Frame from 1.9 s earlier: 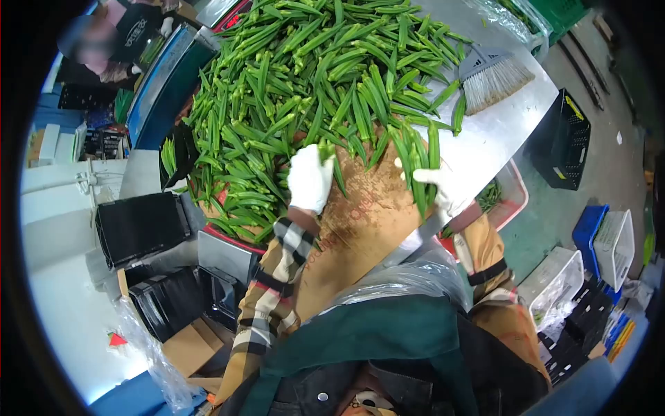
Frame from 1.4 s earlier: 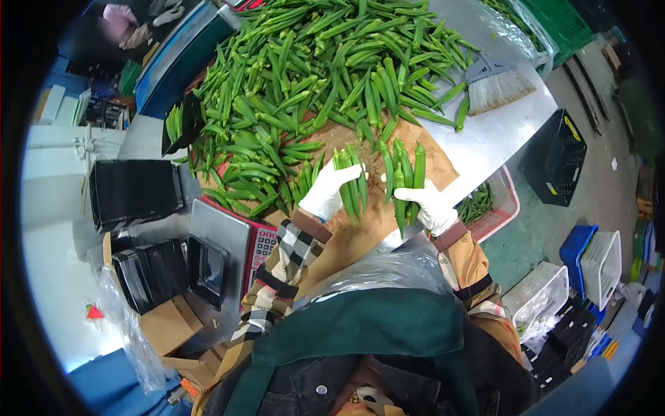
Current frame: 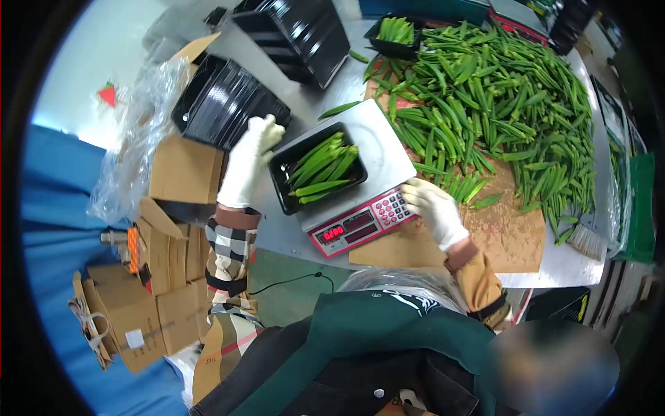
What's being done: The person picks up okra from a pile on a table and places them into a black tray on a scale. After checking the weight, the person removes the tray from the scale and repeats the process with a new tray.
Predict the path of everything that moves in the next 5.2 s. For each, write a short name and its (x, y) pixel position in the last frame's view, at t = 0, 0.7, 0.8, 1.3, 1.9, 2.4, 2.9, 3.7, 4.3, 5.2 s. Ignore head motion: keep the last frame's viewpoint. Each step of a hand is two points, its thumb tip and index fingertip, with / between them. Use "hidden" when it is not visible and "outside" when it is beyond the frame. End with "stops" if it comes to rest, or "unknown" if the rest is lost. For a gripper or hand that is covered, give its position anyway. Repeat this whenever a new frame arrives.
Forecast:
black plastic tray: (317, 168) (335, 168) (344, 171) (349, 173) (395, 35) stops
black plastic tray: hidden hidden hidden hidden hidden hidden (164, 84) (338, 155) stops
bunch of okra: (322, 166) (322, 166) (333, 174) (344, 171) (397, 32) (403, 32) stops
left hand: (259, 121)/(275, 126) (293, 180)/(279, 160) (303, 184)/(290, 162) (310, 185)/(306, 177) (384, 51)/(377, 49) (256, 50)/(245, 40) (167, 95)/(167, 93) (336, 192)/(332, 177) (423, 182)/(423, 168) (491, 243)/(497, 232)
right hand: (423, 190)/(411, 181) (402, 191)/(412, 157) (381, 185)/(382, 143) (423, 194)/(424, 171) (462, 229)/(467, 213) (463, 227)/(468, 214) (461, 239)/(468, 226) (436, 156)/(438, 127) (485, 212)/(494, 191) (502, 229)/(517, 212)

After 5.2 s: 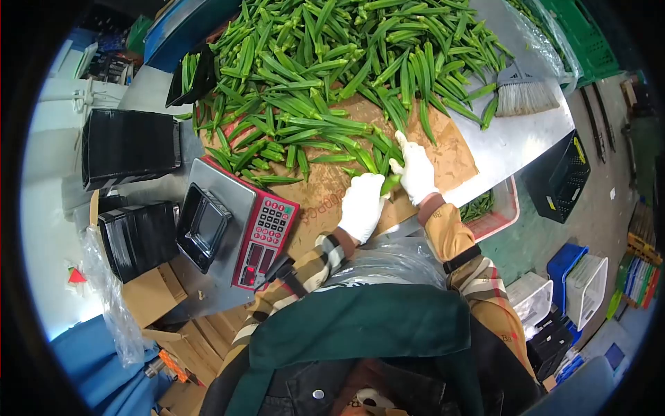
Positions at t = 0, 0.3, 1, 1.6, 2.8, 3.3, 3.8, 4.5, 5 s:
bunch of okra: (388, 184) (353, 179) (346, 154) (379, 192) (317, 172) (321, 184) (268, 200) (409, 191) (194, 229)
bunch of okra: hidden (410, 170) (396, 132) (382, 137) (354, 121) (357, 184) (303, 200) (528, 196) (251, 245)
left hand: (380, 194)/(378, 178) (343, 186)/(346, 172) (341, 149)/(342, 142) (369, 192)/(372, 184) (328, 173)/(332, 164) (300, 187)/(317, 171) (240, 209)/(256, 189) (413, 221)/(410, 193) (206, 235)/(210, 217)
right hand: (394, 164)/(399, 135) (412, 182)/(421, 156) (399, 147)/(407, 126) (380, 156)/(392, 135) (362, 135)/(365, 111) (344, 185)/(335, 175) (293, 198)/(284, 188) (479, 201)/(517, 149) (241, 240)/(240, 237)

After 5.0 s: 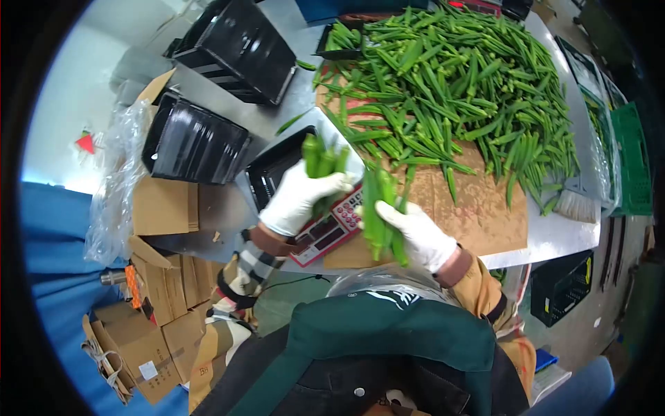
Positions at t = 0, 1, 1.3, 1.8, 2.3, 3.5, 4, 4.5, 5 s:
black plastic tray: (279, 170) (279, 170) (279, 170) (298, 166) (315, 69) (336, 34) stops
black plastic tray: hidden hidden hidden hidden hidden (137, 121) (294, 165) (291, 170) (291, 170)
bunch of okra: (324, 166) (262, 172) (262, 172) (262, 172) (297, 66) (336, 31) stops
left hand: (343, 179)/(346, 165) (201, 183)/(218, 179) (231, 183)/(237, 177) (269, 187)/(268, 181) (286, 86)/(291, 90) (138, 142)/(142, 143) (314, 185)/(312, 165) (418, 136)/(407, 111) (482, 207)/(492, 179)
right hand: (381, 203)/(365, 201) (441, 225)/(429, 223) (418, 225)/(411, 223) (309, 187)/(285, 169) (421, 230)/(425, 212) (423, 220)/(425, 213) (439, 189)/(446, 176) (435, 144)/(449, 128) (508, 213)/(515, 200)

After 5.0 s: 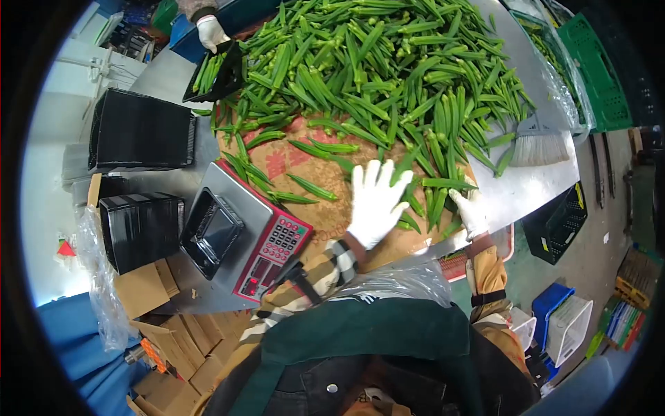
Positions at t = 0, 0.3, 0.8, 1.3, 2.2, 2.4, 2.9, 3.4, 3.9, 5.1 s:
bunch of okra: hidden hidden hidden (433, 199) (463, 177) (457, 188) (437, 202) (378, 224) (341, 229) (204, 235)
left hand: (404, 205)/(406, 171) (369, 220)/(369, 188) (391, 245)/(406, 229) (351, 189)/(327, 177) (359, 206)/(357, 173) (366, 196)/(364, 175) (386, 198)/(380, 183) (350, 220)/(374, 212) (331, 241)/(337, 220) (158, 268)/(169, 263)
right hand: (448, 191)/(455, 172) (452, 200)/(474, 182) (412, 217)/(408, 211) (429, 210)/(449, 193) (456, 190)/(472, 179) (446, 205)/(462, 186) (430, 213)/(436, 195) (395, 234)/(384, 219) (351, 248)/(347, 227) (395, 232)/(392, 226)

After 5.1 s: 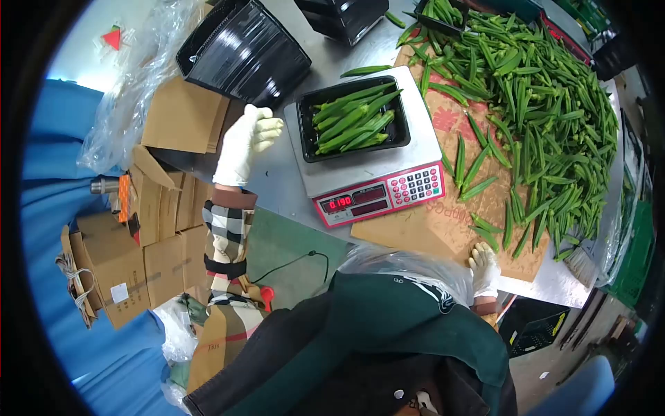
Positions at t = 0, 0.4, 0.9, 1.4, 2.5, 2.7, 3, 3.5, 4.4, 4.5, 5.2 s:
black plastic tray: (352, 119) (354, 118) (420, 108) (399, 120) (399, 120) (399, 120) (398, 119) (424, 23) (435, 10) stops
black plastic tray: hidden hidden hidden hidden hidden hidden hidden hidden (209, 28) (208, 26) (381, 126)
bunch of okra: (353, 119) (356, 118) (422, 108) (400, 120) (400, 120) (400, 120) (400, 119) (424, 21) (437, 9) stops
okra pod: hidden hidden hidden hidden hidden (273, 64) (325, 113) (381, 17) (191, 55) (184, 51) (344, 171)
left hand: (257, 107)/(272, 113) (317, 122)/(315, 124) (373, 101)/(370, 106) (306, 96)/(304, 94) (369, 77)/(361, 69) (306, 62)/(299, 65) (349, 115)/(333, 124) (398, 31)/(398, 36) (207, 46)/(204, 47) (204, 42)/(204, 44) (351, 164)/(365, 152)
right hand: (487, 247)/(482, 240) (482, 245)/(480, 241) (478, 240)/(476, 239) (479, 239)/(476, 238) (479, 241)/(476, 238) (478, 241)/(476, 237) (478, 241)/(476, 238) (475, 241)/(473, 243) (472, 238)/(472, 238) (475, 239)/(475, 240) (517, 215)/(516, 216)

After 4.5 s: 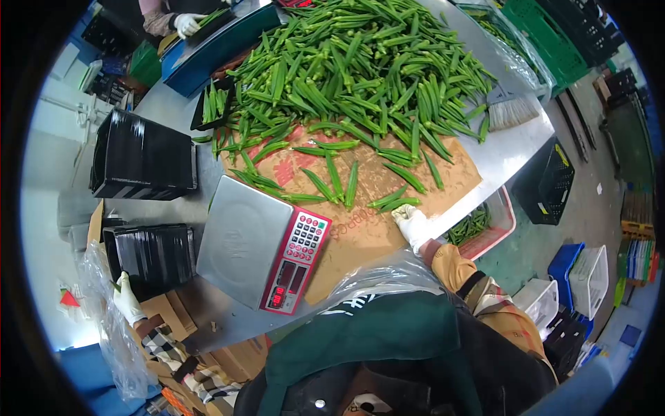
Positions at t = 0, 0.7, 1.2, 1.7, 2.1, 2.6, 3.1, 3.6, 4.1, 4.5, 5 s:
black plastic tray: (114, 260) (236, 235) (237, 245) stops
bunch of okra: hidden hidden hidden (322, 173) (329, 165) (315, 136) (339, 143) (305, 128) (341, 151) (382, 176) (241, 216)
okra pod: (117, 287) (239, 285) (298, 209) hidden hidden hidden hidden hidden hidden hidden hidden
left hand: (121, 273)/(123, 273) (241, 277)/(237, 264) (315, 199)/(312, 192) (335, 175)/(312, 174) (346, 175)/(315, 164) (330, 146)/(318, 143) (346, 149)/(343, 139) (315, 133)/(306, 125) (350, 144)/(344, 143) (341, 157)/(372, 152) (217, 201)/(223, 190)
right hand: (394, 215)/(396, 214) (402, 162)/(403, 163) (472, 189)/(475, 182) (359, 182)/(351, 175) (360, 182)/(357, 178) (369, 195)/(368, 190) (452, 127)/(461, 111) (413, 104)/(438, 80) (443, 109)/(434, 102) (396, 166)/(385, 156) (239, 229)/(243, 197)

